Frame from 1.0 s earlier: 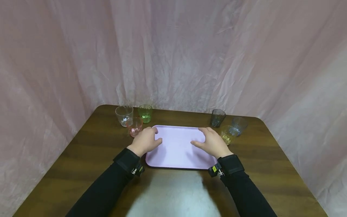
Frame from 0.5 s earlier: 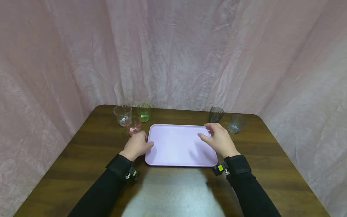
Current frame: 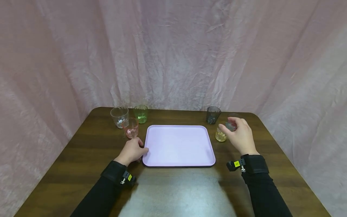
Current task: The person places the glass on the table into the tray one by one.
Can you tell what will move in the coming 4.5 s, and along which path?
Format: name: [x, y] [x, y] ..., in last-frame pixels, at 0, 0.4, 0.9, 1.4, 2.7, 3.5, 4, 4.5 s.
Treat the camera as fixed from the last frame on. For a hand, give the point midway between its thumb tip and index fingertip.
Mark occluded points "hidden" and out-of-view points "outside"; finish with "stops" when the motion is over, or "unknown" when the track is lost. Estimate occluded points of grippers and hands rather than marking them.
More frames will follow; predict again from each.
yellow glass: [222, 133] [222, 133] [222, 133] [222, 133] [223, 130] [222, 129] [219, 124] [213, 120]
right hand: [222, 122] [229, 123] [228, 124] [227, 127] [221, 130] [220, 129] [217, 124] [211, 120]

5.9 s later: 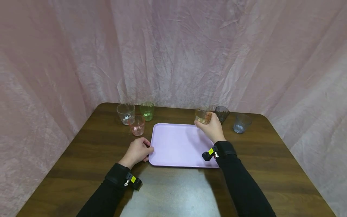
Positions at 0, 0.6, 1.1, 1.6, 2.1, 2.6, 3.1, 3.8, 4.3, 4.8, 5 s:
yellow glass: [203, 116] [195, 118] [190, 119] [187, 118] [183, 119] [178, 118] [171, 119] [165, 122] stops
right hand: [199, 118] [192, 119] [187, 119] [184, 119] [180, 119] [176, 119] [169, 120] [163, 123] stops

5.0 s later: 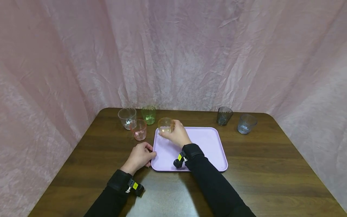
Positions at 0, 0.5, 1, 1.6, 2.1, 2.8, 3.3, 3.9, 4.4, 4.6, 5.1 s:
right hand: [165, 127] [168, 124] [175, 121] [187, 114] [201, 110] [218, 108] [230, 107] [240, 108] [251, 109] [254, 110] [252, 115]

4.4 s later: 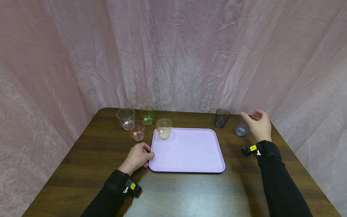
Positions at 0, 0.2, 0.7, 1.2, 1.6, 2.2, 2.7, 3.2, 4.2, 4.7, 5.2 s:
blue glass: [244, 126] [244, 126] [244, 126] [244, 126] [244, 126] [243, 126] [244, 126] [244, 126] [247, 121] [247, 117] [246, 115]
right hand: [248, 111] [251, 112] [250, 117] [246, 120] [243, 123] [241, 124] [241, 125] [242, 124] [245, 119] [245, 116] [243, 114]

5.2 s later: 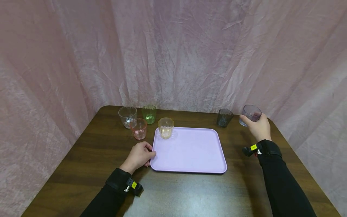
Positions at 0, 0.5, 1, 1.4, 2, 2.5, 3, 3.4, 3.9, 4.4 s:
blue glass: [250, 116] [246, 114] [240, 113] [235, 113] [226, 115] [220, 115] [215, 116] [211, 116] [204, 120] [199, 123]
right hand: [246, 114] [243, 113] [236, 112] [231, 113] [223, 114] [216, 114] [211, 115] [207, 116] [200, 119] [195, 123]

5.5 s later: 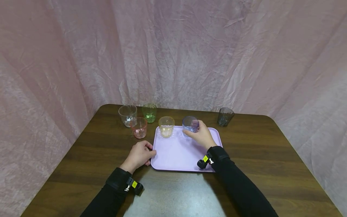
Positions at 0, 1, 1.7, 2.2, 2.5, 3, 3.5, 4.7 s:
right hand: [187, 126] [184, 127] [185, 127] [188, 123] [190, 122] [194, 121] [198, 120] unknown

